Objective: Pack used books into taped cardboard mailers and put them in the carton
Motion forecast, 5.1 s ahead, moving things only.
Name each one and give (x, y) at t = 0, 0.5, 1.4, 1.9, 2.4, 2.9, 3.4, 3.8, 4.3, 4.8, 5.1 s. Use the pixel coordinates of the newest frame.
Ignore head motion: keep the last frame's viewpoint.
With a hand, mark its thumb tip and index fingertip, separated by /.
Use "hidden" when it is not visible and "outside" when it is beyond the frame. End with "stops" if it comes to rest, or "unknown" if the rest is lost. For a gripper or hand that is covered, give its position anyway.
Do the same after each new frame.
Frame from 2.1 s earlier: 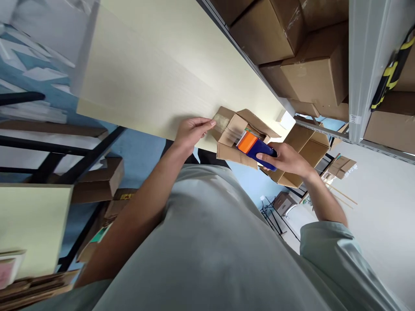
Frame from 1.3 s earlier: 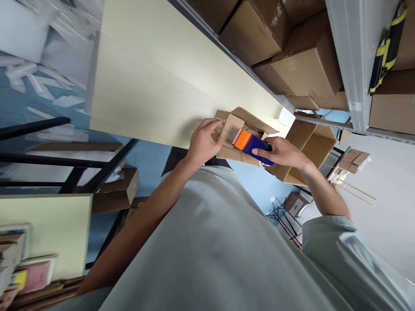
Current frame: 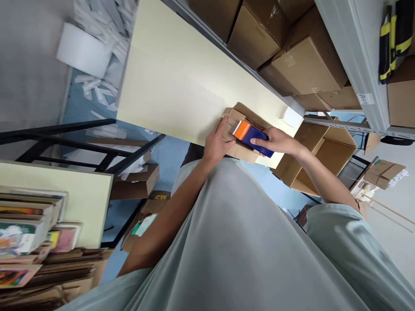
orange and blue tape dispenser: (253, 137) (252, 135) (254, 132) (254, 132) (256, 132) (252, 129) (256, 128) (278, 141) (267, 138) (269, 145) (268, 146)
left hand: (235, 139)/(228, 112) (234, 131)/(231, 108) (236, 126)/(237, 110) (236, 123)/(241, 113) (242, 124)/(245, 111) (242, 121)/(247, 111) (242, 120)/(247, 112) (239, 118)/(242, 112) (235, 119)/(234, 113) (229, 130)/(235, 114) (233, 121)/(236, 114)
right hand: (246, 143)/(259, 149) (246, 138)/(260, 146) (250, 137)/(261, 145) (251, 136)/(261, 144) (251, 136)/(264, 144) (246, 133)/(261, 144) (246, 127)/(267, 143) (271, 143)/(285, 156) (263, 146)/(272, 151) (263, 148)/(270, 155) (261, 149)/(268, 155)

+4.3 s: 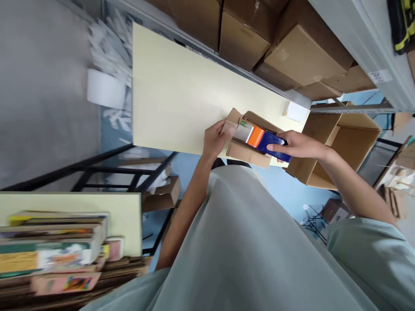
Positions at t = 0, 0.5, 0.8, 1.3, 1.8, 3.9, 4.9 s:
orange and blue tape dispenser: (268, 143) (273, 148) (272, 148) (267, 142) (277, 144) (268, 161) (322, 65)
left hand: (234, 126)/(233, 120) (231, 138)/(234, 121) (233, 128)/(235, 120) (235, 126)/(228, 118) (229, 123)/(224, 115) (236, 138)/(230, 141) (224, 106)/(222, 88)
right hand: (264, 153)/(276, 154) (267, 152)/(276, 157) (266, 153)/(274, 157) (262, 148)/(269, 149) (273, 150)/(274, 152) (250, 159)/(251, 153) (314, 85)/(322, 80)

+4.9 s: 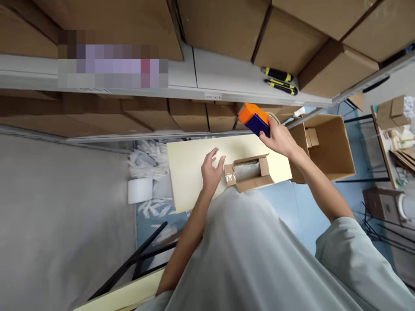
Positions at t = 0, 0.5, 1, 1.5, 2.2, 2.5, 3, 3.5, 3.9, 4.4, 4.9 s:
orange and blue tape dispenser: (257, 121) (234, 70) hidden hidden hidden hidden hidden hidden hidden hidden hidden
left hand: (226, 156)/(221, 149) (245, 97)/(241, 82) (232, 172)/(221, 166) (223, 174)/(222, 175) (222, 175)/(222, 175) (223, 173)/(222, 175) (231, 171)/(228, 176) stops
right hand: (258, 130)/(262, 124) (241, 78)/(238, 73) (261, 154)/(256, 156) (245, 172)/(243, 171) (247, 164)/(246, 164) (248, 165)/(247, 165) (242, 167)/(244, 167) (249, 165)/(249, 168) (249, 167)/(247, 163) (237, 171)/(234, 171) unknown

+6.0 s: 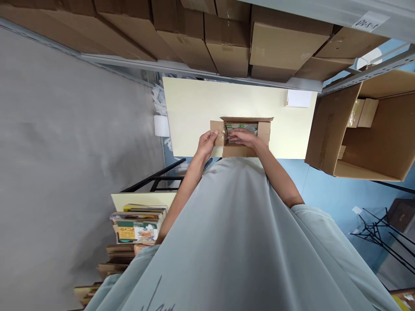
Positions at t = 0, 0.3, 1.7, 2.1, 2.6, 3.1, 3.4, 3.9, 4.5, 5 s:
small brown cardboard mailer box: (243, 136) (243, 137) (243, 138) (241, 136) (240, 136) (242, 131) (239, 131) (242, 128) (238, 127) (238, 127)
left hand: (219, 130)/(219, 133) (219, 130)/(219, 134) (219, 130)/(219, 134) (217, 125)/(216, 129) (222, 138)/(225, 128) (225, 134)/(213, 108) (222, 129)/(225, 118) (224, 125)/(228, 123) (222, 69)/(228, 60) outside
right hand: (228, 135)/(229, 134) (229, 135)/(228, 136) (229, 135)/(229, 136) (223, 136)/(220, 138) (262, 140)/(260, 132) (263, 143)/(264, 129) (260, 138)/(261, 123) (263, 130)/(261, 126) (258, 61)/(257, 49) outside

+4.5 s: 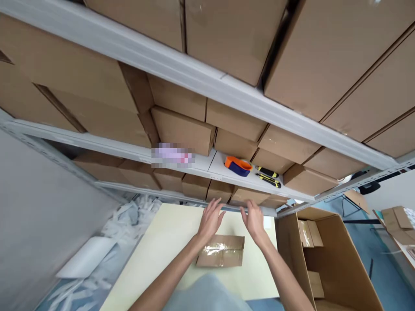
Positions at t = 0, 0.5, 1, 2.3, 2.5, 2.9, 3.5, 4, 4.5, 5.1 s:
orange and blue tape dispenser: (238, 166) (236, 166) (235, 222) outside outside outside (245, 301) (245, 262) (253, 253) (255, 252)
left hand: (222, 211)/(226, 206) (229, 186)/(235, 177) (224, 245)/(225, 240) outside outside (222, 297)/(219, 299) (200, 268)/(198, 270) (193, 246)/(191, 248) (201, 247)/(197, 249) (205, 248)/(202, 246)
right hand: (243, 208)/(242, 202) (242, 176)/(240, 167) (230, 237)/(230, 228) outside outside outside outside (239, 276)/(253, 277) (246, 260)/(261, 265) (247, 259)/(262, 263)

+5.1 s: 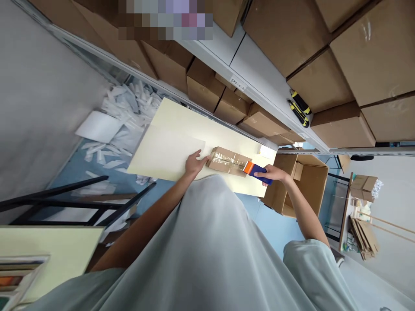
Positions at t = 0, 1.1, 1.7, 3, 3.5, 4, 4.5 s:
small brown cardboard mailer box: (229, 162) (233, 165) (233, 164) (239, 166) (234, 170) (234, 170) (238, 167)
orange and blue tape dispenser: (257, 173) (269, 177) (269, 178) (264, 176) (274, 107) (259, 78) (263, 80)
left hand: (210, 155)/(206, 152) (225, 156)/(222, 159) (225, 155)/(222, 160) (232, 158)/(230, 149) (268, 135)/(280, 118) (251, 117)/(258, 97) (225, 160)/(213, 145)
right hand: (252, 176)/(261, 182) (272, 181)/(272, 184) (269, 183)/(273, 185) (264, 178)/(265, 179) (277, 123)/(277, 116) (262, 86)/(267, 80) (248, 163)/(252, 155)

